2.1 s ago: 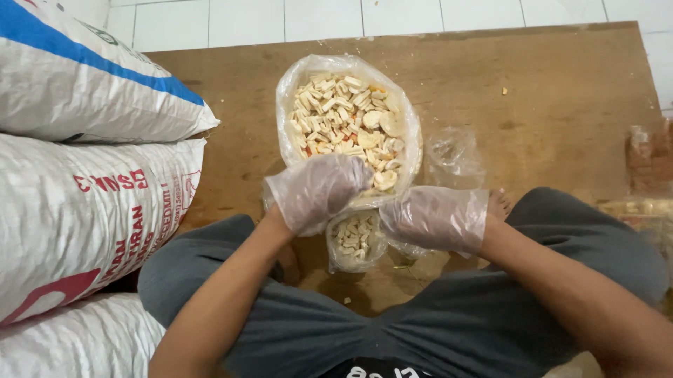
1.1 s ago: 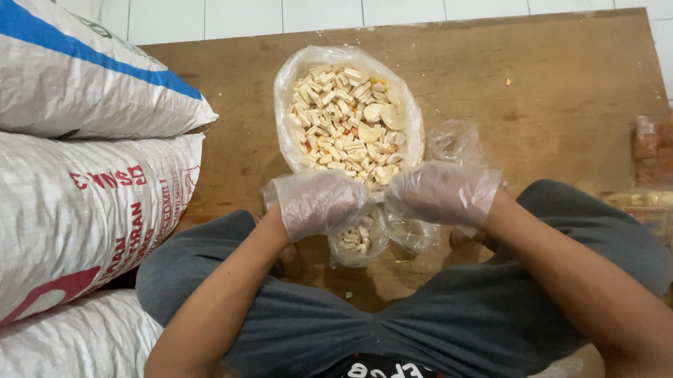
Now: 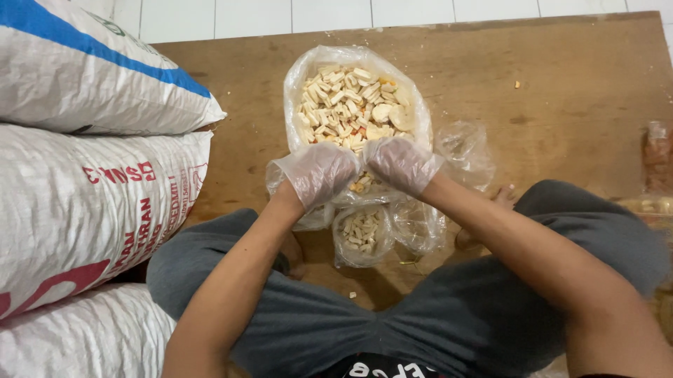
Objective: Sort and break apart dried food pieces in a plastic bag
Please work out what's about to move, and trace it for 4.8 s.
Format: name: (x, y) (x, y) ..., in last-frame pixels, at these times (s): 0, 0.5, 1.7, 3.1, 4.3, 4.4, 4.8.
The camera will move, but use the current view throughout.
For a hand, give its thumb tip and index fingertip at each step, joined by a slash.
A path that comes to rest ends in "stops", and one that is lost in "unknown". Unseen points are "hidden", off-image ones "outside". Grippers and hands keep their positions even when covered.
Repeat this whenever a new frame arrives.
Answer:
left hand: (346, 167)/(342, 174) (346, 164)/(341, 171) (361, 183)/(348, 186) (340, 175)/(332, 185) (336, 166)/(328, 175) stops
right hand: (375, 162)/(380, 164) (404, 148)/(395, 138) (410, 182)/(408, 185) (419, 150)/(393, 164) (384, 179)/(398, 176) (394, 180)/(408, 175) (398, 204)/(393, 201)

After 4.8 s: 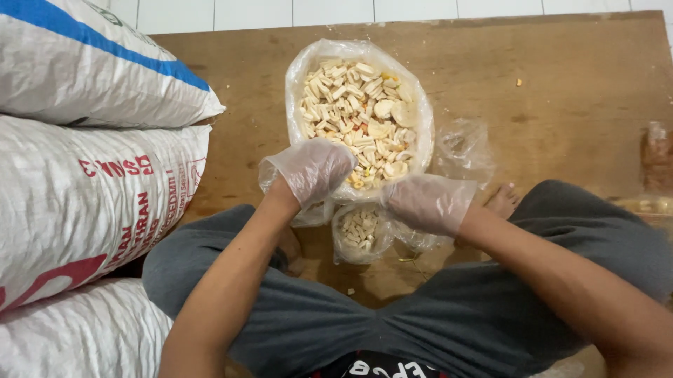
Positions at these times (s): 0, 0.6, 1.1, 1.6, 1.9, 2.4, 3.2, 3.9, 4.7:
left hand: (340, 163)/(333, 172) (349, 159)/(348, 166) (368, 154)/(366, 176) (373, 209)/(365, 199) (333, 161)/(328, 166) (338, 159)/(337, 168) (379, 220)/(363, 210) (319, 155)/(314, 161) (334, 157)/(334, 168)
right hand: (397, 202)/(393, 199) (389, 191)/(400, 194) (403, 187)/(413, 191) (412, 183)/(422, 196) (416, 173)/(421, 184) (417, 174)/(423, 184) (411, 177)/(421, 187) (416, 178)/(423, 186) (396, 158)/(391, 150)

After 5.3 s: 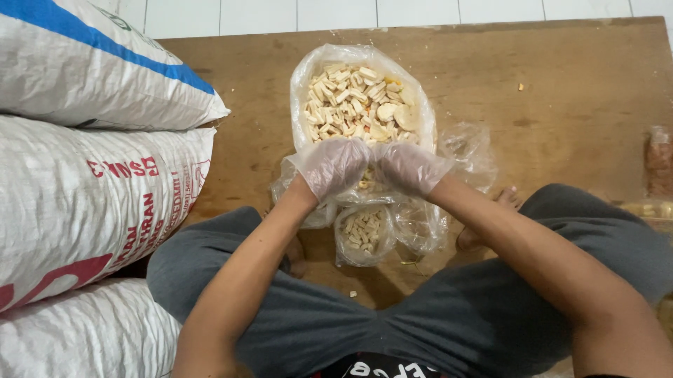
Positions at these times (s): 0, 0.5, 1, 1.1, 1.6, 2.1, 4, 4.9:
left hand: (357, 158)/(350, 164) (359, 178)/(357, 180) (364, 215)/(356, 218) (361, 218)/(351, 221) (346, 176)/(334, 185) (353, 151)/(351, 158) (350, 172)/(355, 173) (348, 199)/(339, 203)
right hand: (390, 154)/(395, 149) (405, 133)/(399, 135) (417, 149)/(413, 149) (418, 158)/(412, 153) (388, 222)/(397, 222) (390, 219)/(395, 226) (408, 220)/(422, 212) (411, 212)/(426, 203)

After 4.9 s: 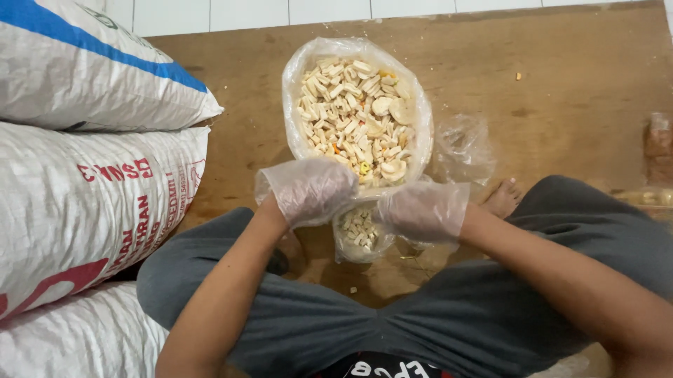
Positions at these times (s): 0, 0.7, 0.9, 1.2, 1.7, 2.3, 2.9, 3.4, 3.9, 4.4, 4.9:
left hand: (347, 197)/(338, 201) (353, 168)/(350, 171) (356, 163)/(348, 168) (352, 166)/(350, 170) (386, 174)/(387, 165) (395, 157)/(387, 159) (377, 141)/(373, 142) (340, 159)/(339, 166) (340, 160)/(337, 164) (355, 161)/(354, 157) (333, 153)/(330, 161)
right hand: (411, 208)/(426, 200) (405, 193)/(426, 184) (396, 182)/(417, 174) (393, 178)/(415, 171) (389, 185)/(388, 167) (442, 203)/(439, 204) (450, 198)/(457, 211) (412, 173)/(426, 173) (386, 168)/(388, 158) (376, 171)/(379, 173) (392, 226)/(391, 231)

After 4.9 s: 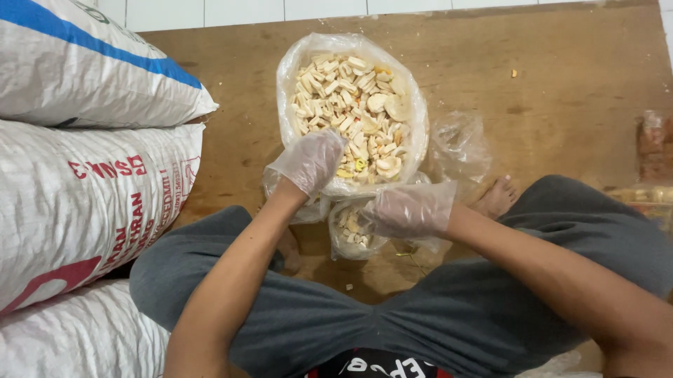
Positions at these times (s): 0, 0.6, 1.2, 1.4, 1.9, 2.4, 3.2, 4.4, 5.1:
left hand: (327, 149)/(324, 157) (336, 148)/(337, 156) (335, 153)/(333, 162) (332, 145)/(331, 156) (335, 152)/(333, 161) (351, 161)/(348, 172) (376, 194)/(373, 212) (332, 159)/(331, 167) (367, 163)/(364, 162)
right hand: (384, 221)/(384, 226) (379, 221)/(383, 209) (390, 206)/(409, 195) (389, 199)/(407, 190) (399, 173)/(414, 169) (389, 142)/(397, 149) (370, 133)/(364, 112) (380, 184)/(368, 186) (379, 182)/(378, 175)

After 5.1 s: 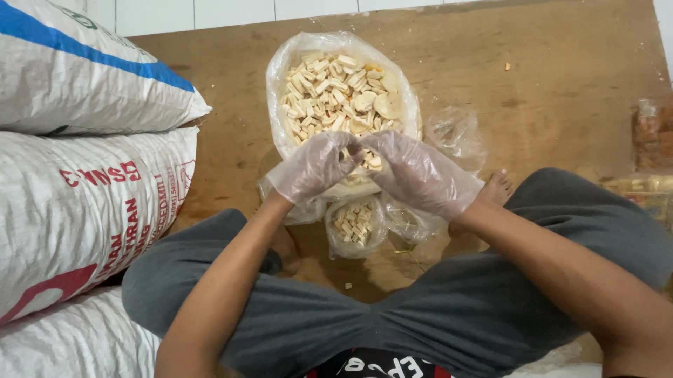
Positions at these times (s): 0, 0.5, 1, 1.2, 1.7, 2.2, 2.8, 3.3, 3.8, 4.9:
pale dried food piece: (346, 153) (357, 163) hidden hidden hidden hidden hidden hidden hidden hidden
left hand: (359, 160)/(356, 158) (361, 173)/(364, 159) (321, 160)/(319, 163) (315, 163)/(311, 169) (318, 151)/(316, 153) (363, 167)/(360, 157) (308, 150)/(307, 157) (307, 152)/(307, 161) (325, 145)/(326, 142) (322, 149)/(321, 157)
right hand: (373, 179)/(372, 171) (368, 184)/(363, 173) (370, 221)/(370, 215) (376, 229)/(386, 220) (377, 206)/(383, 194) (362, 169)/(360, 157) (368, 230)/(382, 218) (365, 224)/(391, 212) (373, 190)/(383, 199) (382, 212)/(384, 209)

